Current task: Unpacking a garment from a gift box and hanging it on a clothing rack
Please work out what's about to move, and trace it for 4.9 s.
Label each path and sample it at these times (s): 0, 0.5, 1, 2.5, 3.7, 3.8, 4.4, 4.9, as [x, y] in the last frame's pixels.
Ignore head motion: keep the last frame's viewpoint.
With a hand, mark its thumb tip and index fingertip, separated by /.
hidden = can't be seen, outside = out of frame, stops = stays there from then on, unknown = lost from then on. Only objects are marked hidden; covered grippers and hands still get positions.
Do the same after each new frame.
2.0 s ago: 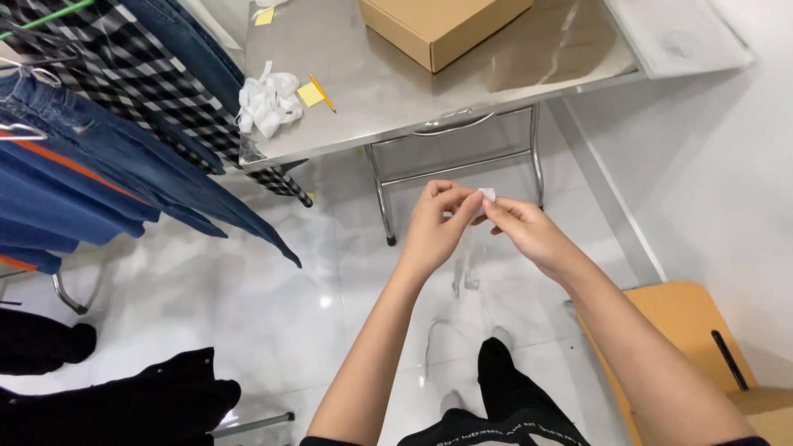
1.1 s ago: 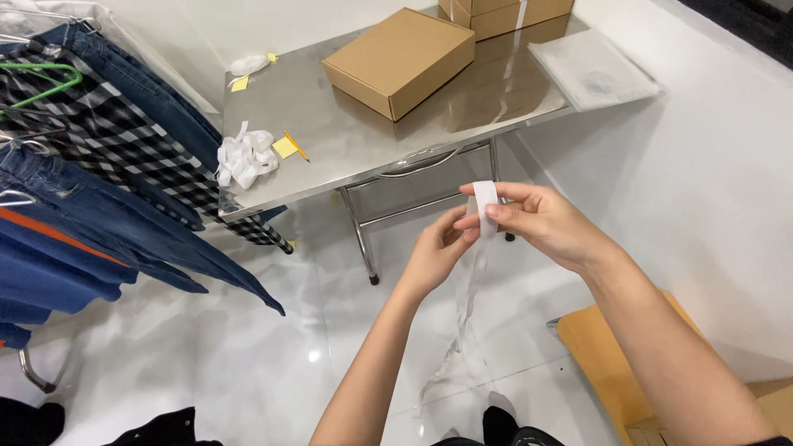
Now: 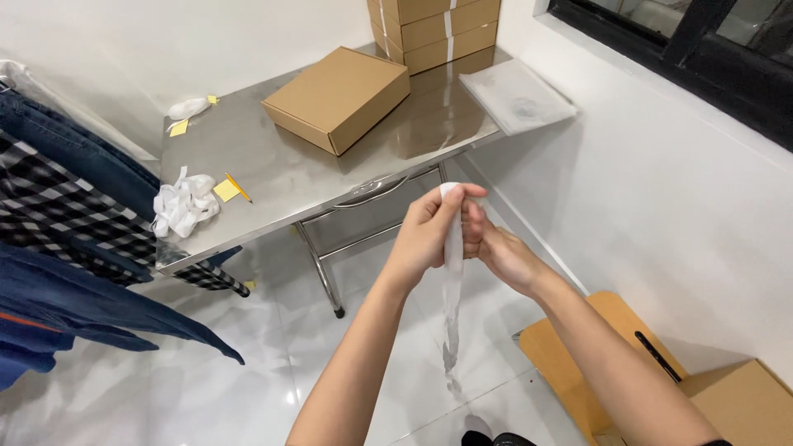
white ribbon: [452, 235] [455, 213] [439, 193] [386, 199] [407, 187] [412, 184] [438, 195] [400, 232]
left hand: [460, 187]/[484, 190] [441, 160]/[469, 150] [434, 139]/[456, 121] [327, 162]/[395, 173] [424, 209]/[443, 213] [422, 211]/[440, 213] [449, 214]/[470, 233] [384, 184]/[402, 176]
right hand: [475, 198]/[438, 247] [464, 225]/[444, 242] [448, 212]/[430, 226] [394, 216]/[380, 219] [396, 160]/[379, 160] [405, 156]/[387, 156] [438, 150]/[415, 147] [413, 235]/[396, 264]

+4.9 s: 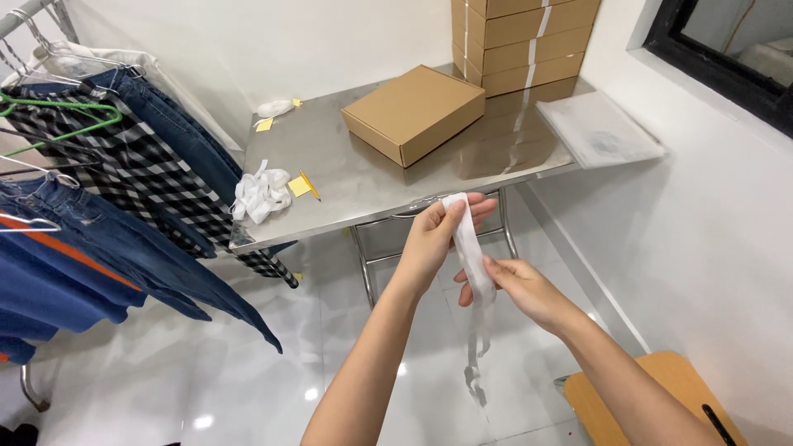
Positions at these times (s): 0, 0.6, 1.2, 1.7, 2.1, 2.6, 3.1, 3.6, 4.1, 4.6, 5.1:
white ribbon: [470, 250] [508, 248] [519, 237] [517, 237] [515, 244] [516, 238] [532, 239] [492, 256] [501, 250] [504, 249] [521, 242]
left hand: [463, 202]/[481, 196] [471, 238]/[529, 259] [516, 240]/[534, 252] [507, 252]/[520, 250] [503, 246]/[524, 247] [557, 267]/[544, 253] [546, 269]/[561, 266] [481, 210]/[498, 202] [479, 240]/[516, 246] [517, 271]/[518, 257] [500, 280]/[500, 249]
right hand: [482, 256]/[459, 281] [505, 208]/[485, 213] [534, 236]/[496, 205] [520, 237]/[498, 210] [521, 235]/[494, 213] [528, 229]/[497, 215] [552, 204]/[511, 206] [526, 258]/[481, 293] [521, 211]/[476, 228] [505, 232]/[484, 222] [521, 220]/[502, 207]

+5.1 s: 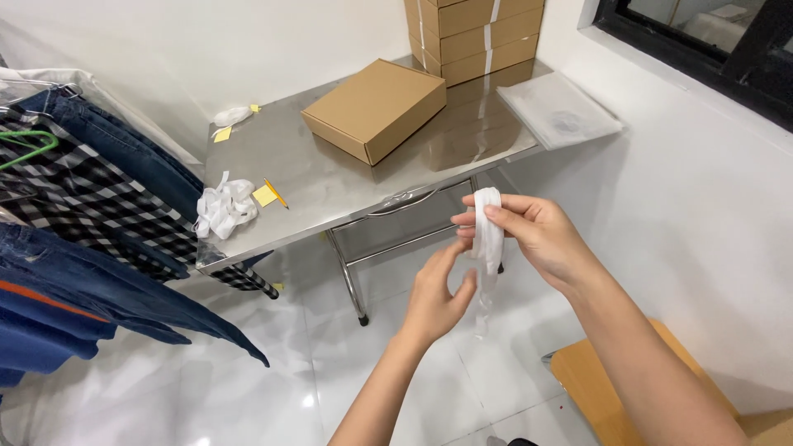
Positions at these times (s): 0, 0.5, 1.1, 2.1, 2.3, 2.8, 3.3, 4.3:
white ribbon: [488, 233] [474, 230] [473, 248] [470, 246] [471, 242] [454, 256] [446, 249] [325, 246]
left hand: [473, 273]/[470, 241] [505, 260]/[499, 238] [509, 251]/[513, 245] [491, 240]/[494, 220] [489, 233]/[495, 214] [451, 214]/[465, 200] [483, 276]/[463, 252] [332, 266]/[328, 267]
right hand: [486, 210]/[466, 199] [472, 217]/[451, 208] [490, 237]/[475, 230] [467, 293]/[462, 295] [482, 288]/[467, 283] [463, 281]/[446, 290] [431, 226]/[420, 237] [330, 228]/[333, 232]

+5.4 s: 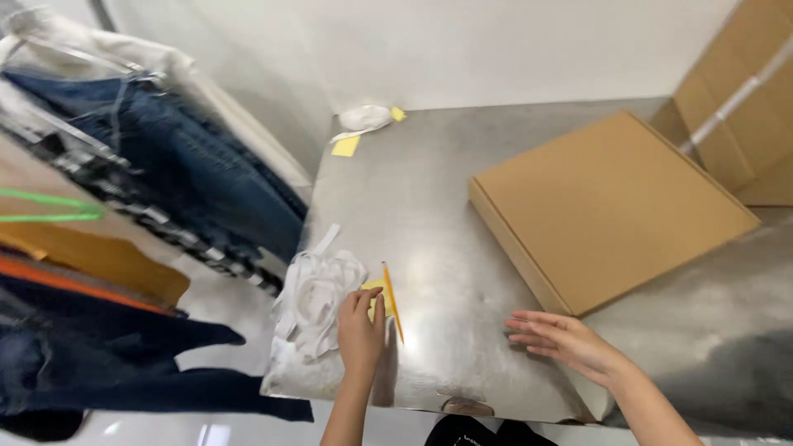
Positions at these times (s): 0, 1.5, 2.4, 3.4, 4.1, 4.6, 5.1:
brown cardboard gift box: [607, 213] [632, 250] [710, 311] [699, 273] [670, 274] stops
clear plastic bag: hidden hidden [683, 342] [726, 310] [688, 313] [733, 286] [780, 310]
colorful patterned garment: hidden hidden [627, 324] [627, 324] [615, 325] [640, 293] [626, 307]
left hand: [379, 299]/[381, 290] [535, 300]/[522, 289] [532, 314]/[534, 273] [588, 300]/[589, 256] [544, 285]/[575, 264] [590, 242]/[579, 214] [584, 245]/[577, 240]
right hand: [529, 325]/[512, 317] [716, 314]/[755, 338] outside outside [715, 401]/[745, 334] outside outside

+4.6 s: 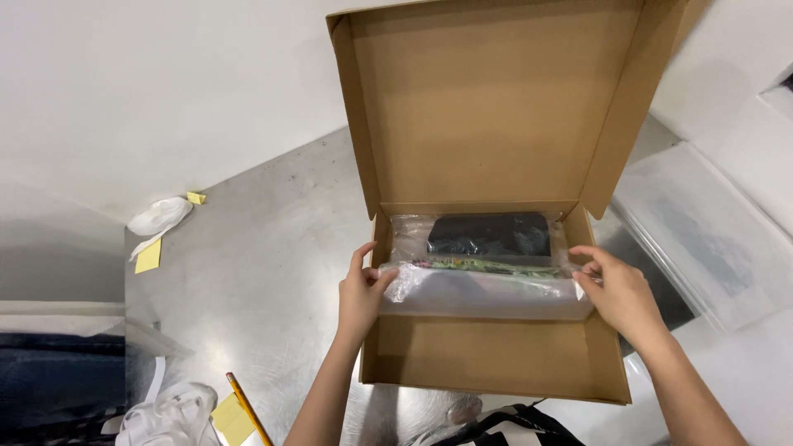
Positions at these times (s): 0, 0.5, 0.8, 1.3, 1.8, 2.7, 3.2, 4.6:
clear plastic bag: [483, 290] [506, 313] [512, 398] outside outside outside outside outside
colorful patterned garment: [483, 273] [480, 288] [480, 288] [480, 288] [480, 288] [480, 288] [480, 288] hidden
left hand: [393, 272]/[377, 246] [376, 289]/[377, 280] [400, 353]/[363, 312] outside outside outside outside outside
right hand: [579, 274]/[572, 256] [608, 272]/[596, 258] [661, 341]/[619, 324] outside outside outside outside [474, 442]/[491, 388]

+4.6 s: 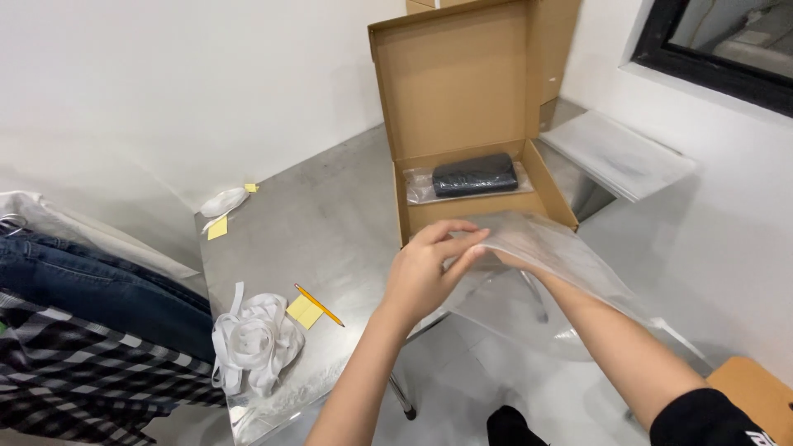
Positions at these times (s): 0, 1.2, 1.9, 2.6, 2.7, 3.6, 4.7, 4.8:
clear plastic bag: [539, 279] [498, 196] [481, 211] [441, 224] [440, 224] [437, 201] stops
colorful patterned garment: hidden [452, 152] [483, 164] [591, 149] [594, 153] [646, 337] outside outside
left hand: [481, 250]/[487, 236] [402, 139]/[405, 169] [344, 188]/[352, 181] [341, 211]/[335, 209] [349, 212]/[325, 231] [629, 316]/[628, 299] outside outside
right hand: [479, 241]/[486, 227] [463, 157]/[451, 145] [489, 175]/[475, 157] [587, 127]/[585, 129] [587, 130]/[585, 130] [646, 330]/[667, 289] outside outside

